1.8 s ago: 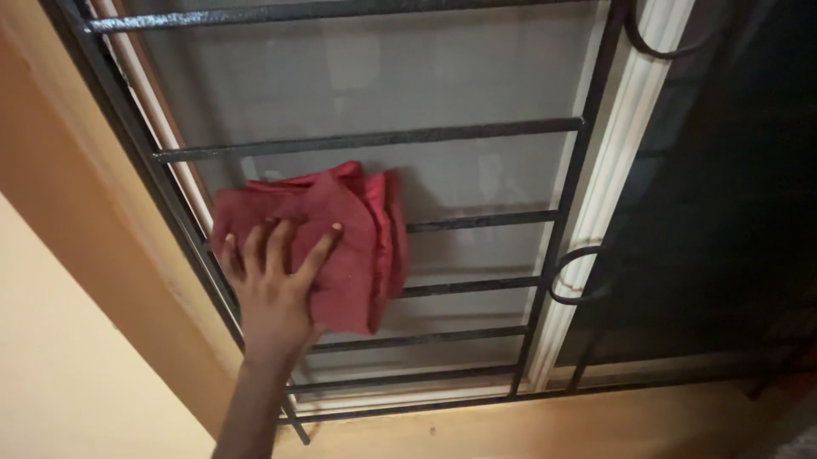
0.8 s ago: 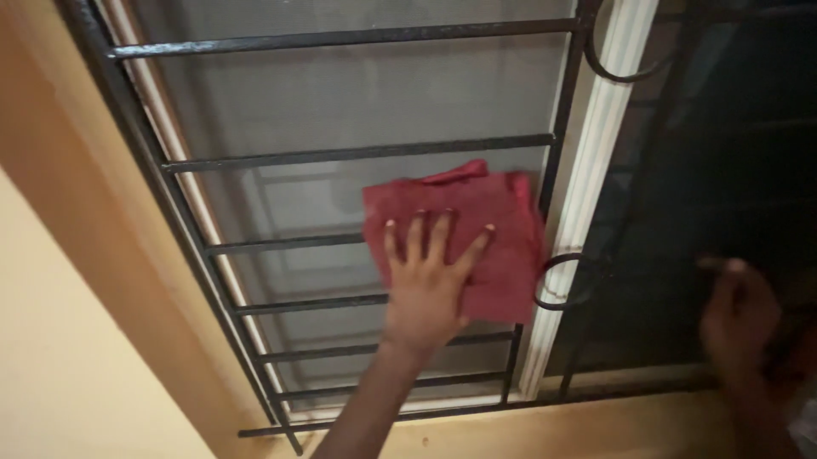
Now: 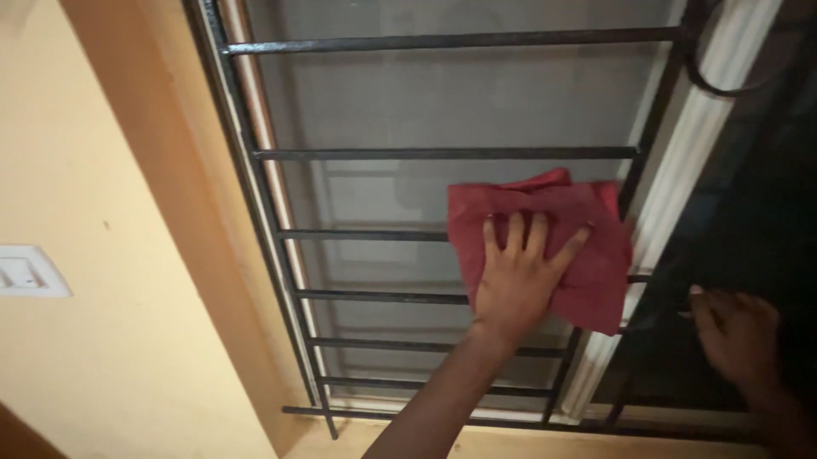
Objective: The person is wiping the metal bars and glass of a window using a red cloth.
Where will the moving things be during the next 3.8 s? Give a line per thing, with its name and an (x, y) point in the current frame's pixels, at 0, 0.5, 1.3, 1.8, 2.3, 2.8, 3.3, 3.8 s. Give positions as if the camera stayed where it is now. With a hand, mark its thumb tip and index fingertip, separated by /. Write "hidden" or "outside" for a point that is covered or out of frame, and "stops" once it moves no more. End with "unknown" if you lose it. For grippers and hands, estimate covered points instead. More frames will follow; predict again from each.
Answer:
red cloth: (541, 249) (474, 244) (372, 241) (474, 249) (518, 217) (431, 181) (460, 173) (543, 173)
left hand: (564, 280)/(585, 226) (469, 252)/(502, 219) (375, 261)/(389, 217) (487, 277)/(503, 233) (458, 254)/(467, 218) (407, 218)/(438, 153) (477, 212)/(507, 141) (545, 193)/(598, 140)
right hand: (696, 297)/(699, 311) (701, 288)/(698, 313) (698, 289)/(702, 298) (699, 293)/(709, 294) (710, 288)/(707, 290) (688, 295)/(685, 291) (680, 301)/(680, 297) (687, 300)/(691, 297)

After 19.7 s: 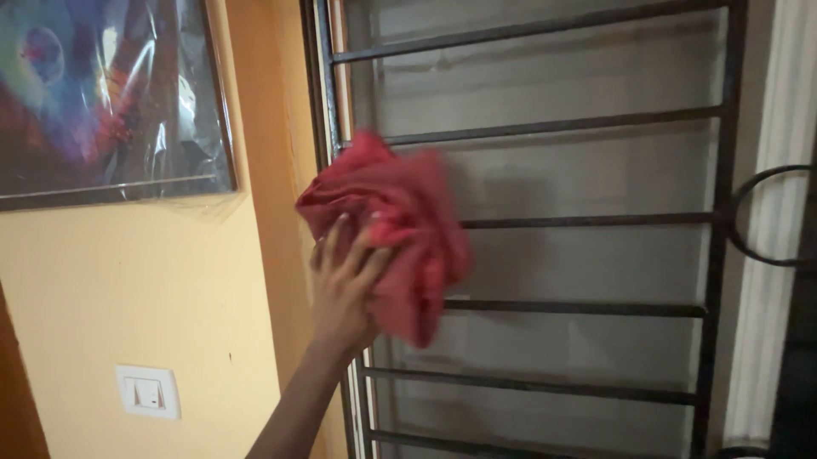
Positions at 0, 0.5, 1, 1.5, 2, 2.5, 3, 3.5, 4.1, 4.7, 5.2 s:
red cloth: (387, 232) (412, 230) (406, 223) (398, 219) (385, 232) (396, 240) (410, 241) (425, 247) (529, 247) (577, 244) (580, 241)
left hand: (389, 289)/(383, 233) (416, 288)/(412, 216) (412, 281)/(409, 211) (402, 290)/(403, 219) (358, 310)/(307, 251) (345, 312)/(345, 311) (346, 313)/(348, 320) (343, 312)/(343, 324) (347, 312)/(349, 324) (346, 306)/(349, 318) (347, 303)/(350, 314)

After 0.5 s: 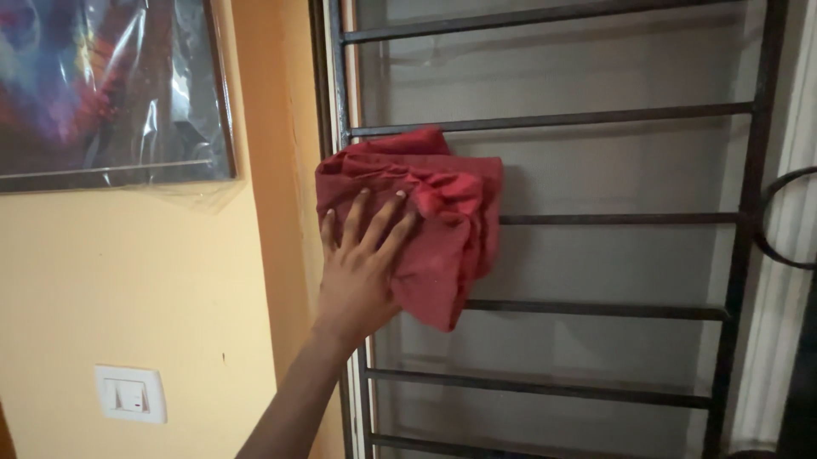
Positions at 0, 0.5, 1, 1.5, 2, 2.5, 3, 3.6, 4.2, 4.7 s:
red cloth: (412, 223) (406, 215) (398, 211) (383, 225) (395, 234) (409, 235) (426, 241) (540, 242) (592, 240) (597, 236)
left hand: (416, 286)/(413, 208) (412, 278)/(411, 202) (402, 288)/(404, 211) (353, 309)/(297, 245) (339, 310)/(338, 309) (339, 311)/(341, 318) (336, 310)/(336, 322) (340, 311)/(342, 323) (339, 304)/(343, 316) (340, 301)/(343, 312)

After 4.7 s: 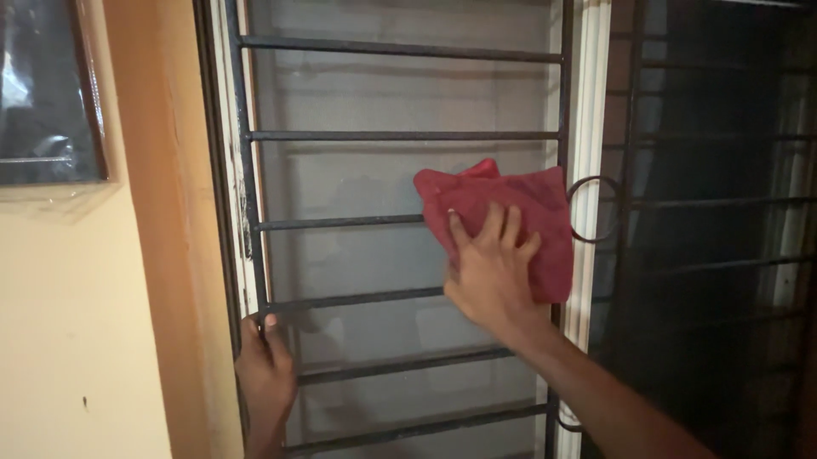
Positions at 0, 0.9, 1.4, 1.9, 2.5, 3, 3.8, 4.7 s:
red cloth: (498, 232) (493, 229) (493, 221) (497, 219) (476, 259) (476, 328) (419, 347) (480, 344)
left hand: (270, 318)/(270, 331) (267, 316)/(269, 324) (267, 315)/(270, 330) (268, 317)/(269, 330) (337, 282)/(301, 250) (388, 295)/(383, 259) (355, 287)/(366, 275) (426, 327)/(397, 240)
right hand: (451, 273)/(458, 214) (474, 297)/(448, 227) (466, 273)/(468, 204) (487, 258)/(489, 203) (533, 235)/(524, 207) (526, 271)/(496, 275) (498, 272)/(491, 265) (519, 250)/(493, 250)

